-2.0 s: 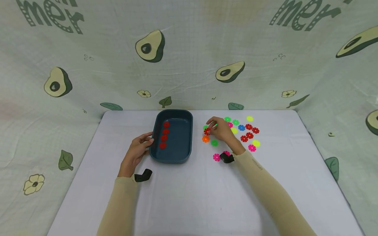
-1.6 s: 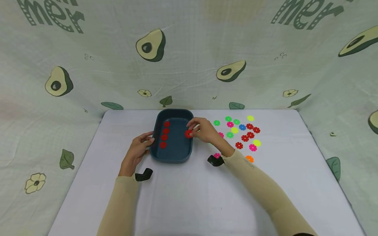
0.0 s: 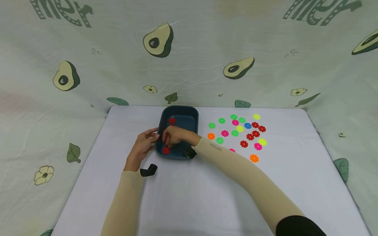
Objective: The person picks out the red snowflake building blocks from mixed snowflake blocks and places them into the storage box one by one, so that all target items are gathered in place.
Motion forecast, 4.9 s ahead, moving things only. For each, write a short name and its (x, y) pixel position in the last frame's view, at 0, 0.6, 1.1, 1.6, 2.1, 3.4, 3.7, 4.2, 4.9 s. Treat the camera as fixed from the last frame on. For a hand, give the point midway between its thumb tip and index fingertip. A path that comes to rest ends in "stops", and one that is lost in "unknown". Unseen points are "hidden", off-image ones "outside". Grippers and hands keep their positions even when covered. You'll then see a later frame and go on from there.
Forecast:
red snowflake block: (244, 144) (244, 144) (244, 144) (244, 144) (244, 143) (244, 145) (242, 144) (214, 128) (182, 119)
right hand: (167, 146) (200, 133) (236, 133) (247, 140) (245, 142) (244, 144) (244, 142) (216, 126) (183, 116)

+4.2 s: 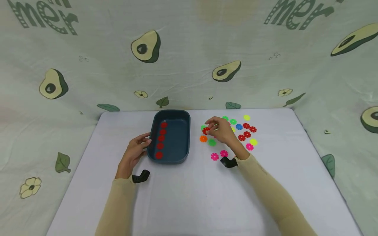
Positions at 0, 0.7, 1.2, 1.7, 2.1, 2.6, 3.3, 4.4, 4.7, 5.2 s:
red snowflake block: (206, 130) (173, 122) (170, 125) stops
right hand: (208, 129) (174, 120) (171, 123) (173, 121) (172, 121) (181, 121) (223, 128) (245, 138) (243, 138) (237, 135)

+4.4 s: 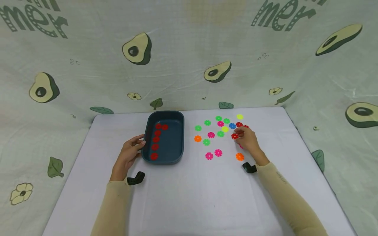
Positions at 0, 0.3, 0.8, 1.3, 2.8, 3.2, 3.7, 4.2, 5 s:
red snowflake block: (234, 136) (234, 136) (229, 134) (197, 132) (165, 133) stops
right hand: (238, 136) (236, 137) (230, 134) (199, 130) (166, 133) (165, 131) (165, 128) (179, 125) (228, 128)

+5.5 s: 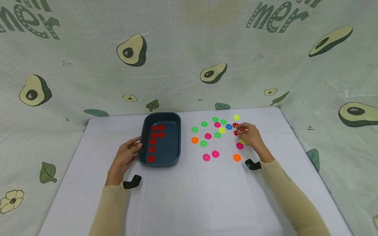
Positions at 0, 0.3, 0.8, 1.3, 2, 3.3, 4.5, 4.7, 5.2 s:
red snowflake block: (236, 133) (236, 133) (237, 133) (237, 133) (221, 132) (170, 135) (159, 140) stops
right hand: (240, 132) (241, 133) (240, 133) (240, 133) (223, 132) (169, 134) (159, 139) stops

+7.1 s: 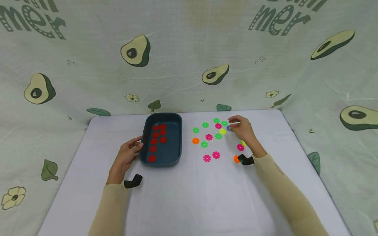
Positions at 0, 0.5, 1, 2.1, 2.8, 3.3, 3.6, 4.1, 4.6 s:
red snowflake block: (243, 130) (243, 130) (243, 129) (227, 130) (189, 135) (170, 138) (165, 140) (162, 144) (162, 146)
right hand: (231, 124) (245, 127) (245, 128) (229, 128) (189, 132) (170, 136) (165, 139) (162, 141) (161, 144)

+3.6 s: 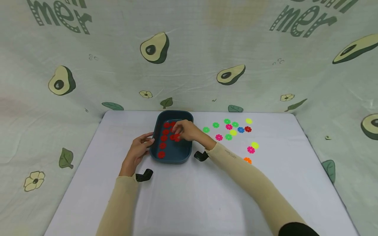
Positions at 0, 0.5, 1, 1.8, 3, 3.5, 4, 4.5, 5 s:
red snowflake block: (177, 138) (174, 141) (173, 143) stops
right hand: (176, 136) (173, 138) (172, 141) (174, 140) (244, 125) (258, 129) (253, 128) (253, 128) (252, 125)

